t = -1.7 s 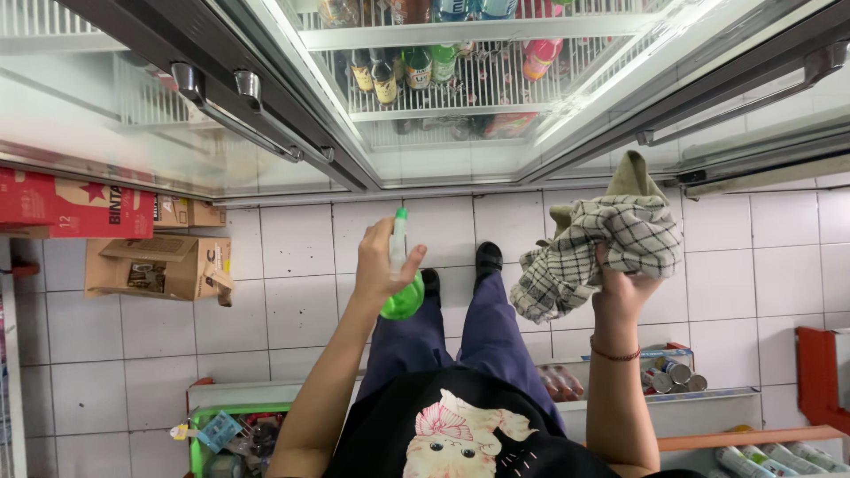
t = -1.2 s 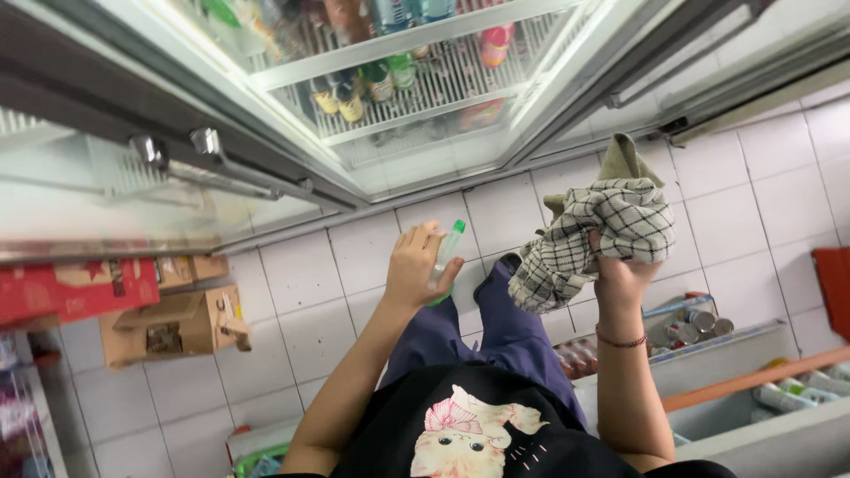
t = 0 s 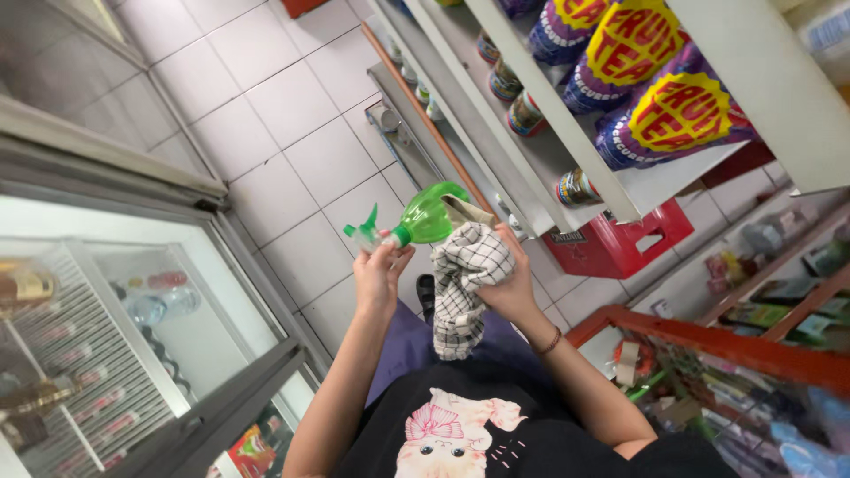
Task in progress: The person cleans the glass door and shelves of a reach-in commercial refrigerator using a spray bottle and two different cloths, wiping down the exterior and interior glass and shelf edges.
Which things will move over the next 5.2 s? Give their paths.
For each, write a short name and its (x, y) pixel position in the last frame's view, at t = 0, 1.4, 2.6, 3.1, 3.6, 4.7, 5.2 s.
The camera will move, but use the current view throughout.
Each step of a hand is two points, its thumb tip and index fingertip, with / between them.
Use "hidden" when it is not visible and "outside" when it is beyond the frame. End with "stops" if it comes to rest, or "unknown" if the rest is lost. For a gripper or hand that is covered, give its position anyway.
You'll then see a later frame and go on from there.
green spray bottle: (420, 220) (504, 180) stops
black and white checkered cloth: (465, 279) (543, 305) (537, 282) (525, 284) (519, 270) (523, 223) (523, 221)
olive green cloth: (470, 212) (576, 259) (560, 246) (550, 252) hidden (601, 307) (608, 296)
left hand: (391, 244)/(389, 232) (490, 187)/(489, 190) (484, 183)/(485, 182) (488, 170)/(487, 177) (506, 282)/(521, 242) (527, 216)/(509, 210) (518, 227)/(500, 213)
right hand: (469, 281)/(478, 247) (563, 291)/(573, 283) (569, 268)/(561, 259) (554, 275)/(549, 267) (538, 272)/(543, 267) (623, 307)/(627, 288) (623, 297)/(637, 276)

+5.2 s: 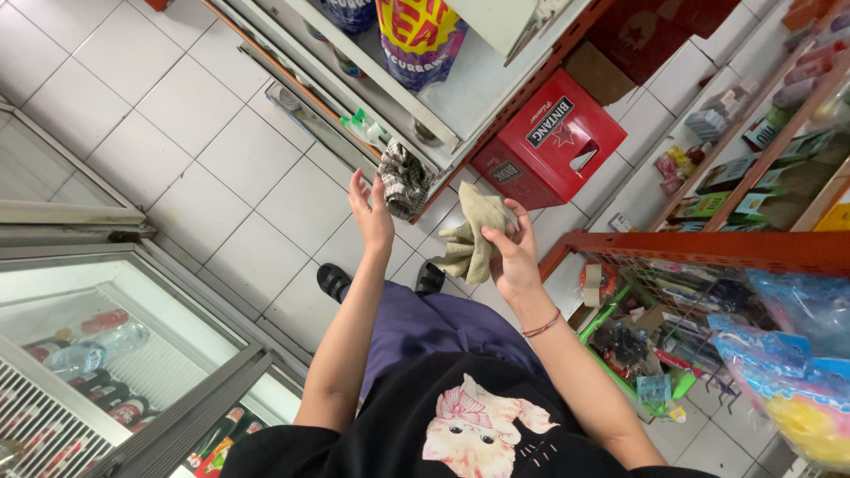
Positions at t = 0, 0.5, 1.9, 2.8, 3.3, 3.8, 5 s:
olive green cloth: (474, 234) (398, 253) outside outside hidden hidden hidden
left hand: (379, 180)/(362, 169) (368, 246)/(375, 216) outside unknown
right hand: (487, 231)/(502, 203) (422, 241)/(421, 228) outside outside unknown

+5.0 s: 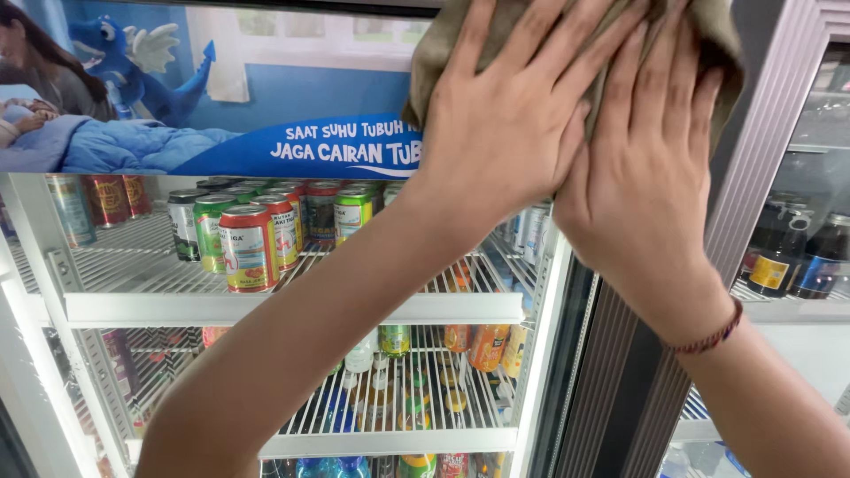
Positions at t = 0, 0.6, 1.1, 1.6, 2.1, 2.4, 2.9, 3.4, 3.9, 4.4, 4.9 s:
olive green cloth: (574, 60) (401, 241) (258, 9) (79, 162) outside outside outside (86, 450) (162, 413) (240, 295) outside
left hand: (585, 106)/(634, 4) (395, 304)/(396, 222) (259, 67)/outside (59, 219)/(47, 136) outside outside outside outside/(90, 427) (138, 457)/(150, 407) (219, 324)/(246, 281) outside
right hand: (577, 134)/(642, 37) (407, 308)/(434, 227) (257, 84)/outside (81, 252)/(75, 144) outside outside outside outside/(105, 423) (158, 462)/(179, 407) (238, 326)/(279, 267) outside

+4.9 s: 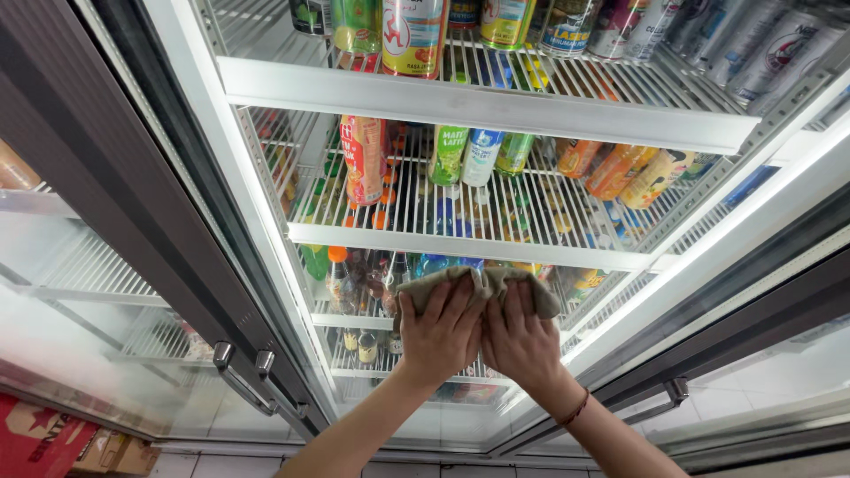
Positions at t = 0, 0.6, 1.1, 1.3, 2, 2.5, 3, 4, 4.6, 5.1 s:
olive green cloth: (478, 289) (630, 144) (662, 202) (766, 118) (756, 234) (652, 329) (578, 275) (427, 243) (333, 341) (326, 277)
left hand: (488, 311)/(491, 278) (605, 210)/(626, 153) (676, 243)/(691, 196) (793, 149)/(815, 92) (753, 275)/(770, 238) (662, 359)/(671, 331) (579, 311)/(589, 283) (389, 275)/(391, 242) (331, 354)/(334, 332) (310, 297)/(307, 270)
right hand: (480, 313)/(492, 280) (606, 209)/(655, 145) (640, 242)/(688, 192) (781, 149)/outside (733, 281)/(774, 233) (642, 349)/(672, 319) (569, 315)/(600, 278) (393, 288)/(415, 242) (337, 371)/(334, 338) (316, 309)/(320, 271)

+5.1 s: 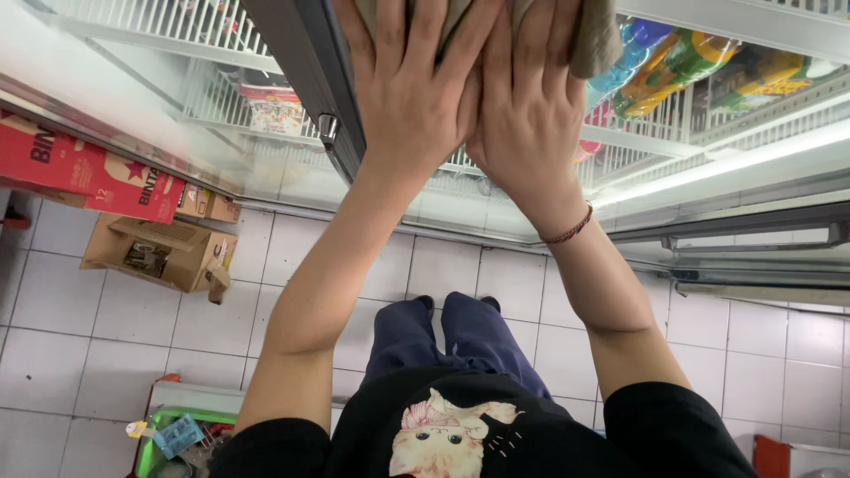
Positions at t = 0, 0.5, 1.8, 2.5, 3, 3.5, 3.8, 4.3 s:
olive green cloth: (511, 20) (465, 161) (509, 207) (522, 167) (581, 174) (613, 186) (674, 211) (709, 211)
left hand: (478, 56)/(486, 3) (482, 183)/(456, 145) (525, 208)/(534, 200) (546, 178)/(550, 158) (578, 182)/(603, 179) (614, 195)/(632, 193) (667, 222)/(690, 225) (696, 218)/(731, 209)
right hand: (480, 78)/(504, 7) (492, 212)/(489, 177) (589, 239)/(602, 230) (596, 236)/(619, 227) (597, 236)/(622, 247) (602, 239)/(630, 263) stops

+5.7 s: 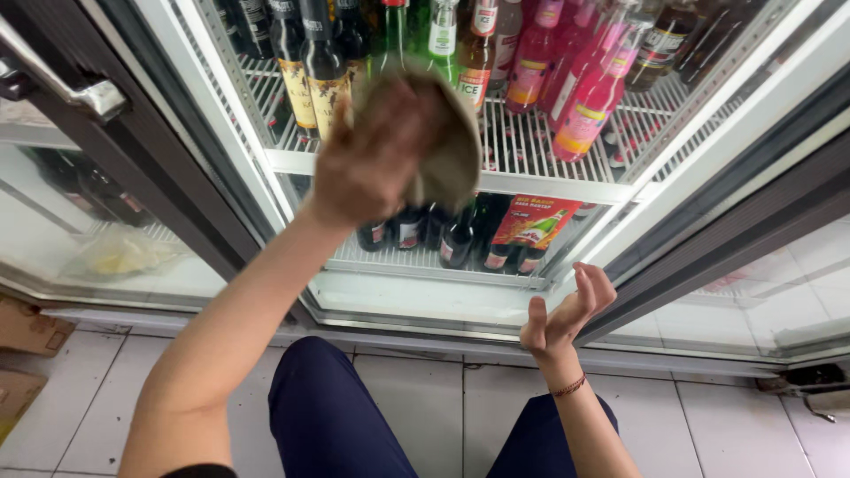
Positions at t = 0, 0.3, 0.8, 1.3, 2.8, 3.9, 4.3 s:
olive green cloth: (418, 135) (432, 121) (296, 123) (320, 295) (325, 302) (412, 314) (554, 239)
left hand: (441, 156)/(433, 124) (458, 170)/(454, 113) (365, 151)/(303, 98) (350, 292)/(316, 273) (365, 291)/(318, 283) (434, 324)/(447, 306) (578, 272)/(590, 247)
right hand: (539, 296)/(581, 269) (494, 287)/(509, 257) (453, 301)/(452, 275) (430, 319)/(427, 294) (418, 362)/(419, 329) (468, 377)/(476, 345) (511, 370)/(527, 340)

